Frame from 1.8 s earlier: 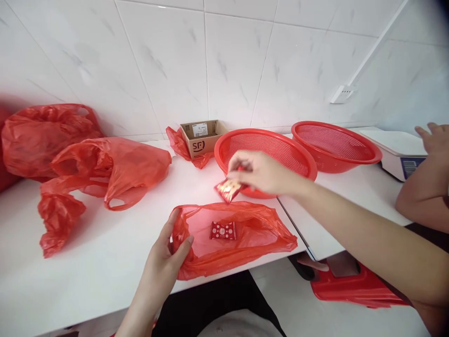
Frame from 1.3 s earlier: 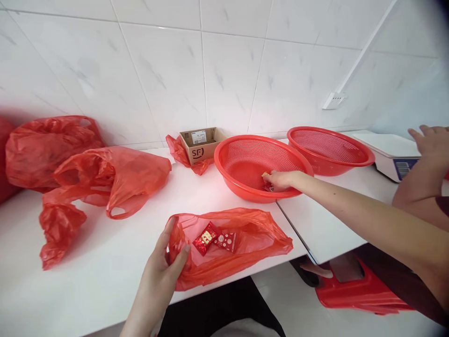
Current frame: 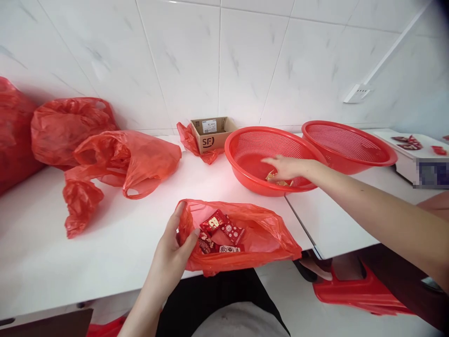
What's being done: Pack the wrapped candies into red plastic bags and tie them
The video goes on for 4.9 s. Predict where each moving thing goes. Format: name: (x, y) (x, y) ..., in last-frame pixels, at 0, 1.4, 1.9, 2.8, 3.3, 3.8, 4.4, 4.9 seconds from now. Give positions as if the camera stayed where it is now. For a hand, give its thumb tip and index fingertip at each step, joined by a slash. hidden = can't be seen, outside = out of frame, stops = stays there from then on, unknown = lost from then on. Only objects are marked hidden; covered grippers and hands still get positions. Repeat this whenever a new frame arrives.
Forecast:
red plastic bag: (237, 237) (234, 241) (234, 241) (206, 237) (195, 230) (200, 225) (212, 221) (201, 233)
red plastic colander basket: (275, 160) (287, 167) (289, 184) stops
red and orange snack packet: (278, 178) (225, 231) (225, 231) hidden hidden hidden hidden hidden
left hand: (198, 224)/(183, 202) (197, 223)/(178, 201) (184, 242)/(163, 212) unknown
right hand: (267, 181)/(262, 164) (268, 192)/(257, 183) (254, 175)/(257, 174) (300, 204)/(284, 205) (289, 155)/(283, 151) (277, 198)/(269, 167) (219, 232)/(217, 224) (230, 262)/(232, 217)

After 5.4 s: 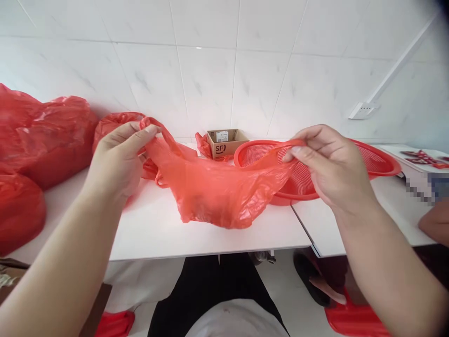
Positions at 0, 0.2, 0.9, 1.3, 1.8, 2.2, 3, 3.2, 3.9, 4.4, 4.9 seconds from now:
red plastic bag: (216, 192) (215, 189) (209, 212) (212, 210) (217, 218) (223, 193) (216, 232) (219, 225) (218, 247) (218, 242) (211, 219)
left hand: (155, 131)/(156, 134) (166, 119)/(170, 114) (223, 141)/(220, 161) (220, 186)/(217, 194) (210, 170)/(219, 164) (195, 191)/(199, 202) (223, 178)/(219, 174) (221, 191)/(213, 187) (239, 204)/(237, 210) (215, 182)/(218, 183) (220, 176)/(211, 193)
right hand: (287, 151)/(288, 148) (285, 118)/(282, 126) (223, 158)/(216, 150) (222, 156)/(212, 154) (233, 160)/(232, 173) (250, 154)/(249, 162) (220, 147)/(225, 162) (234, 135)/(244, 155) (231, 134)/(246, 153) (245, 142)/(245, 156) (238, 143)/(236, 156)

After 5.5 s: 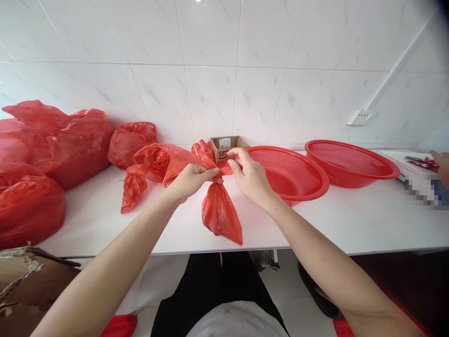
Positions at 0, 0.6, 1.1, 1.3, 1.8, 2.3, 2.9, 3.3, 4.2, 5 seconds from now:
red plastic bag: (221, 210) (225, 205) (227, 217) (222, 218) (204, 214) (216, 218) (195, 201) (149, 217) outside outside
red plastic bag: (133, 188) (133, 188) (133, 188) (133, 188) (133, 188) (133, 188) (133, 188) (133, 188) (133, 188) (103, 194)
left hand: (222, 168)/(220, 180) (222, 186)/(222, 181) (222, 191)/(211, 181) (215, 180)/(214, 171) (216, 176)/(214, 176) (220, 182)/(217, 183) (178, 163)/(178, 166) unknown
right hand: (229, 164)/(226, 159) (225, 181)/(223, 169) (223, 191)/(225, 171) (223, 189)/(221, 172) (218, 184)/(218, 183) (226, 184)/(224, 184) (224, 201)/(225, 205) (234, 216)/(236, 221) (235, 219)/(236, 223) (235, 220)/(234, 223)

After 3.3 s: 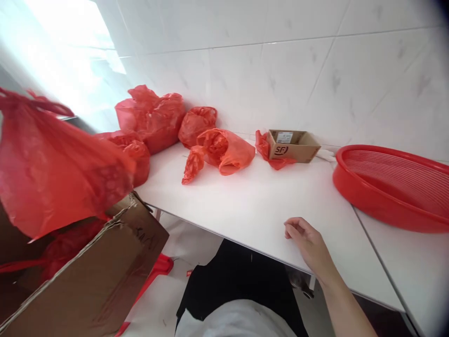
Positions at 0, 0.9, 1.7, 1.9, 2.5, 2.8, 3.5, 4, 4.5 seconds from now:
red plastic bag: (217, 199) (105, 204) (105, 204) (105, 204) hidden hidden hidden hidden hidden
red plastic bag: (194, 163) (194, 163) (173, 164) (195, 145) (269, 190) (279, 205) (288, 202) (281, 213) (285, 227)
right hand: (287, 223)/(287, 228) (285, 226)/(285, 230) (286, 227)/(282, 229) (284, 210)/(279, 210) (337, 200)/(336, 199) (335, 186)/(333, 184) (364, 201)/(368, 182) (311, 229)/(301, 218) (314, 259)/(297, 215)

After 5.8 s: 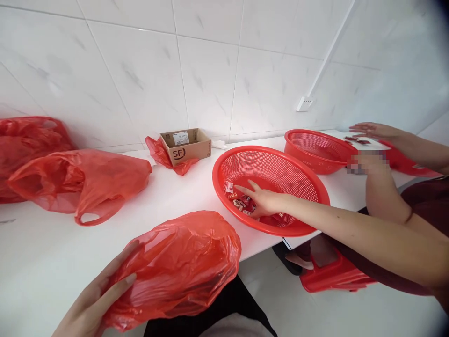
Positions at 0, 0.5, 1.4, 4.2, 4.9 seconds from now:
red plastic bag: (179, 269) (188, 260) (196, 254) (194, 258) (185, 270)
red plastic colander basket: (270, 189) (270, 189) (270, 189) (270, 189) (255, 187)
red candy packet with white circles: (242, 201) (241, 171) (195, 244) stops
red and gold wrapped candy: (283, 219) (283, 219) (283, 219) hidden (160, 254)
pink and white wrapped candy: (230, 188) (230, 188) (224, 178) (179, 251) (179, 251)
left hand: (136, 268)/(139, 244) (149, 253)/(151, 233) (163, 237)/(158, 218) (155, 251)/(157, 228) (148, 250)/(145, 226)
right hand: (252, 221)/(236, 189) (239, 176)/(233, 170) (311, 145)/(305, 145) unknown

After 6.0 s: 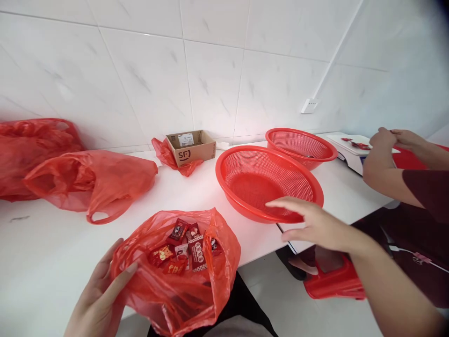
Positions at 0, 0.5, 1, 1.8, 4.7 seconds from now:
red plastic bag: (179, 271) (214, 254) (296, 206) (192, 253) (179, 226)
red plastic colander basket: (301, 148) (297, 121) (294, 98) (241, 167) (220, 181)
red candy packet with white circles: (198, 253) (213, 245) (209, 245) (203, 246) hidden
pink and white wrapped candy: (182, 251) (199, 245) hidden hidden hidden
left hand: (140, 256)/(126, 236) (191, 264)/(192, 249) (272, 196)/(274, 191) (143, 266)/(153, 255) unknown

